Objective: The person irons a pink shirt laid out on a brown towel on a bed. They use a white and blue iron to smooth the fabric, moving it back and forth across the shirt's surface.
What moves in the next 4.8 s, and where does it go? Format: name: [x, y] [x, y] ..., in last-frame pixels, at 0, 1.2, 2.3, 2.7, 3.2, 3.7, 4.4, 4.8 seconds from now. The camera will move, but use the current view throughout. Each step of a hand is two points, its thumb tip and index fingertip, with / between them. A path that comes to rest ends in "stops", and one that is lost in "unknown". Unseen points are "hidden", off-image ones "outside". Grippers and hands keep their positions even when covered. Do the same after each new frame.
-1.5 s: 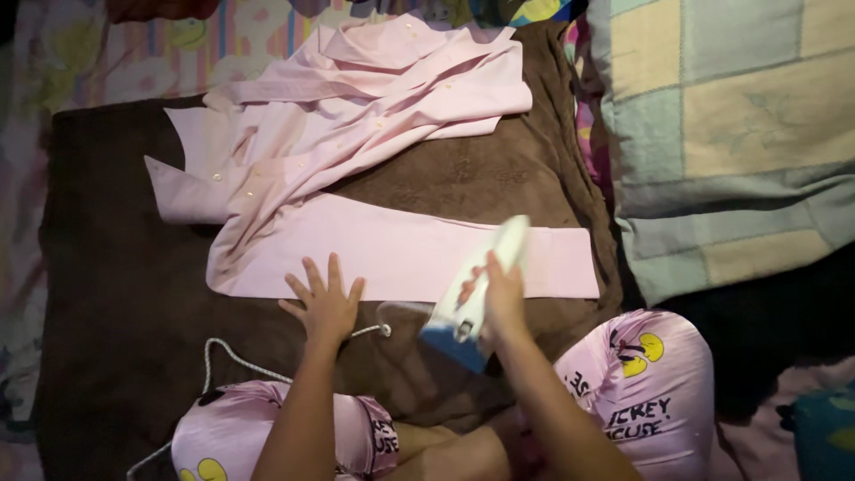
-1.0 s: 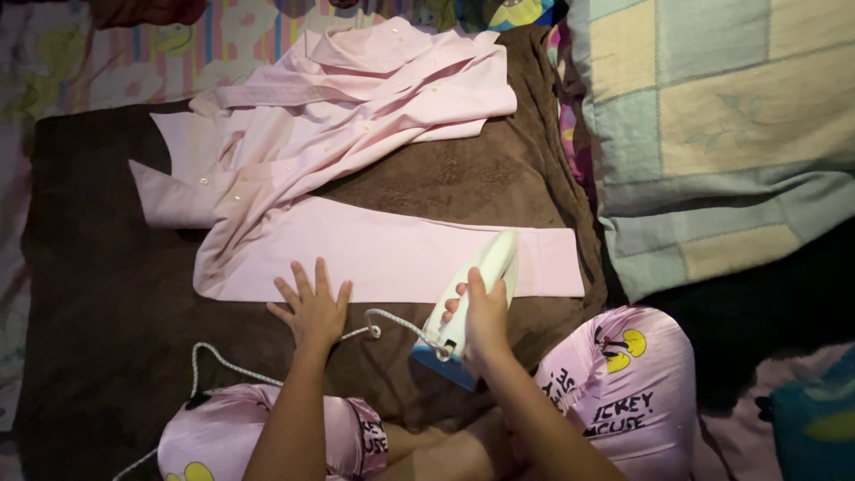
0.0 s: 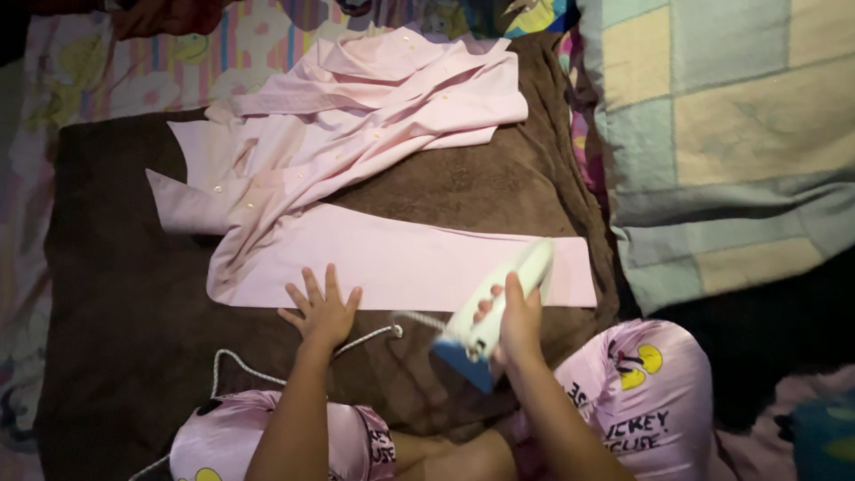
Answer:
white and blue iron: [494, 314] [499, 307] [525, 296] [518, 309] [516, 315] [500, 322] [490, 295] [482, 303]
right hand: [512, 277]/[512, 283] [532, 269]/[522, 274] [563, 258]/[546, 266] [549, 276]/[534, 281] [555, 281]/[541, 286] [524, 280]/[510, 294] [507, 251]/[503, 258] [499, 256]/[491, 271]

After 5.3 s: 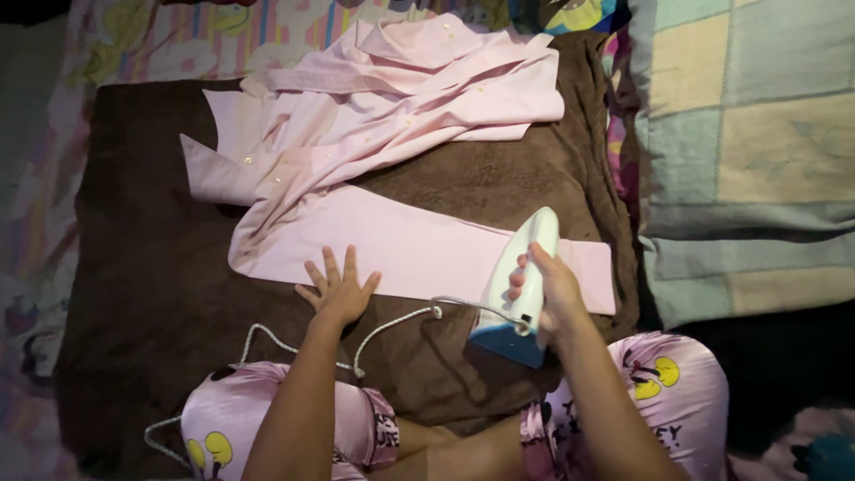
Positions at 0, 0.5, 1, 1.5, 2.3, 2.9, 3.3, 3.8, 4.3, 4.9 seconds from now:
white and blue iron: [518, 290] [512, 286] [481, 299] [487, 304] [525, 296] [482, 294] [523, 292] [523, 289] [498, 286] [532, 282]
right hand: [535, 243]/[526, 261] [534, 240]/[524, 256] [484, 256]/[481, 265] [491, 269]/[488, 275] [552, 255]/[547, 264] [472, 264]/[469, 265] [533, 252]/[531, 263] [530, 252]/[535, 258] [492, 247]/[493, 252] [532, 242]/[530, 249]

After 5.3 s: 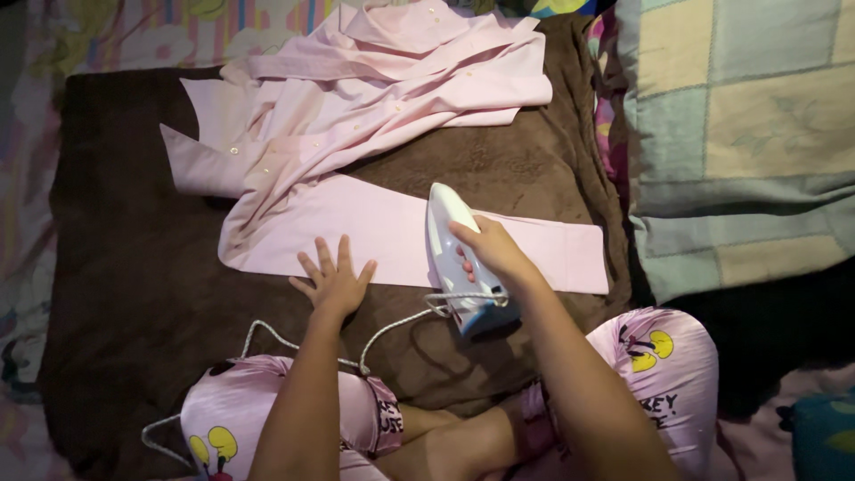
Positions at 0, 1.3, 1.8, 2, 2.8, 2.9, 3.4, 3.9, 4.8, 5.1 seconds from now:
white and blue iron: [464, 262] [418, 243] [383, 213] [374, 227] [299, 241] [299, 242] [388, 260] [317, 239] [376, 211] [380, 221]
left hand: [375, 265]/[343, 237] [252, 255]/[227, 255] [242, 262]/[237, 258] [243, 261]/[236, 257] [246, 265]/[239, 261] stops
right hand: [453, 225]/[452, 230] [404, 236]/[423, 218] [362, 202]/[386, 191] [357, 217]/[373, 199] [278, 251]/[292, 231] [277, 254]/[292, 233] [375, 278]/[383, 251] [295, 240]/[314, 218] [350, 192]/[381, 181] [354, 200]/[383, 190]

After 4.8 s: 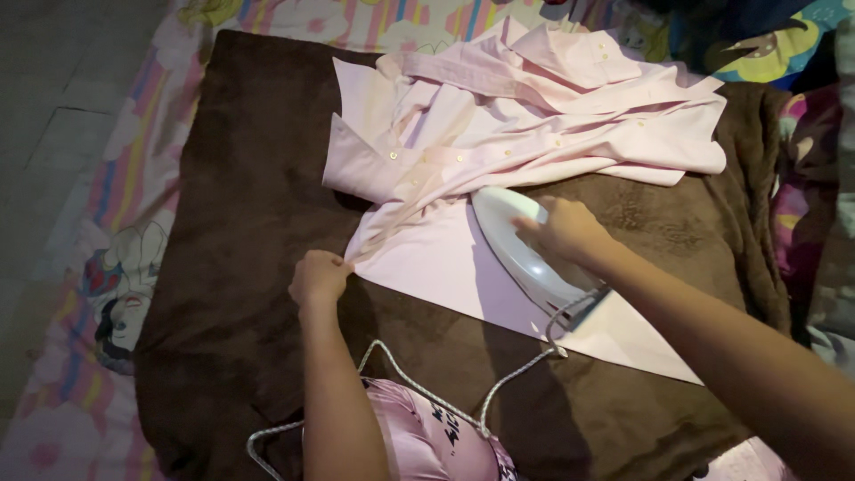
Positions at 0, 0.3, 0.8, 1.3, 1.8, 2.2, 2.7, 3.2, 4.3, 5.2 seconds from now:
white and blue iron: [534, 254] [539, 266] [610, 291] [719, 329] [682, 359] [589, 340] [612, 307] [742, 334] [662, 349] [444, 289]
left hand: [351, 265]/[343, 264] [351, 267]/[344, 266] [347, 264]/[340, 262] [342, 266]/[332, 263] [342, 265]/[330, 264] [337, 260]/[325, 261] [339, 260]/[326, 260] [339, 262]/[326, 263] [333, 266]/[326, 267] [333, 271]/[324, 265]
right hand: [515, 227]/[544, 220] [519, 237]/[545, 231] [597, 266]/[619, 251] [713, 301]/[730, 296] [681, 367]/[681, 339] [563, 346]/[579, 324] [601, 274]/[623, 270] [744, 291]/[765, 303] [651, 348]/[657, 313] [414, 296]/[427, 266]

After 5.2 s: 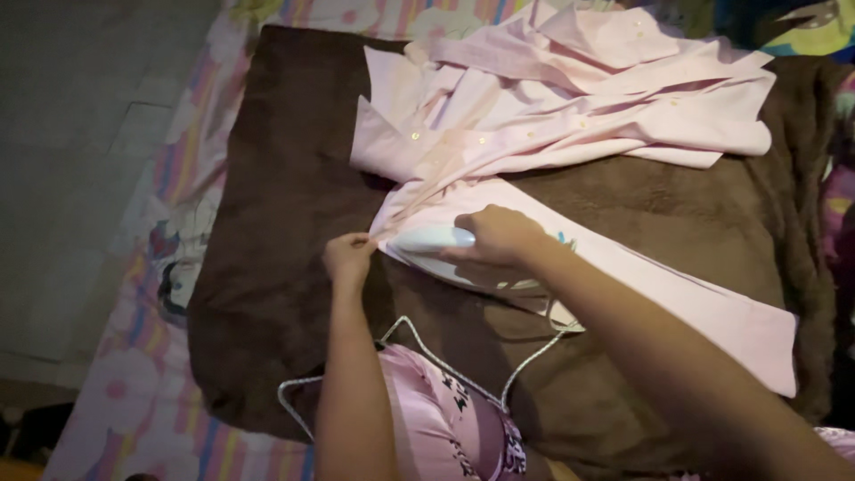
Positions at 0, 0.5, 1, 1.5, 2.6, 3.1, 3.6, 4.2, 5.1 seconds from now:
white and blue iron: [473, 258] [482, 260] [579, 249] [553, 242] [547, 242] [631, 283] [689, 300] [662, 314] [721, 334]
left hand: [374, 244]/[366, 238] [374, 241]/[366, 235] [375, 240]/[366, 234] [375, 239]/[367, 233] [373, 240]/[365, 235] [373, 239]/[365, 235] [514, 302]/[503, 294] [478, 295]/[473, 296] [498, 270]/[485, 236]
right hand: [444, 263]/[458, 237] [450, 258]/[466, 228] [563, 219]/[588, 215] [535, 214]/[559, 204] [533, 208]/[558, 205] [617, 244]/[646, 250] [676, 257]/[683, 278] [664, 263]/[658, 272] [755, 283]/[743, 292]

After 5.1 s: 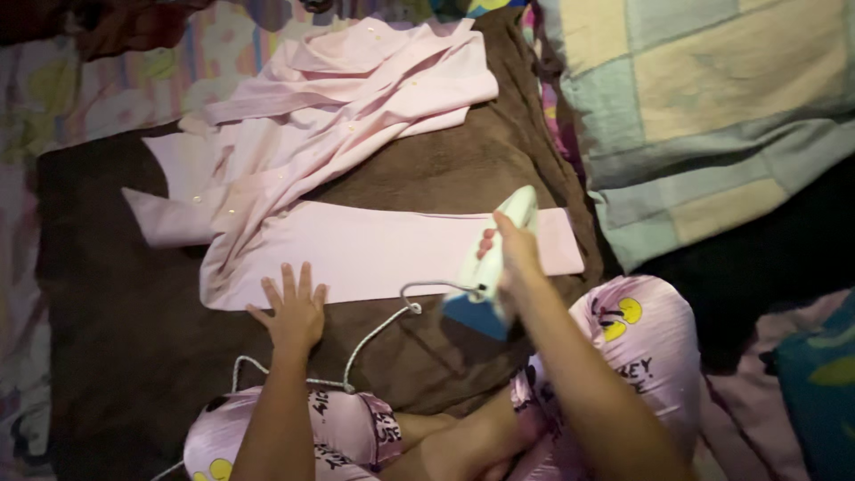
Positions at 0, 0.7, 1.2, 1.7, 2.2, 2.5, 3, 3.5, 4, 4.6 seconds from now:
white and blue iron: [494, 263] [476, 289] [493, 286] [486, 301] [484, 292] [502, 277] [506, 279] [487, 295] [476, 298] [480, 278]
left hand: [324, 288]/[305, 264] [328, 289]/[309, 266] [325, 290]/[305, 269] [327, 296]/[301, 278] [322, 301]/[294, 284] [321, 302]/[285, 287] [323, 302]/[277, 291] stops
right hand: [496, 214]/[496, 224] [496, 243]/[491, 252] [520, 242]/[510, 253] [529, 253]/[510, 265] [518, 246]/[503, 264] [541, 232]/[523, 248] [545, 233]/[530, 249] [524, 246]/[508, 264] [510, 253]/[497, 269] [513, 229]/[501, 246]

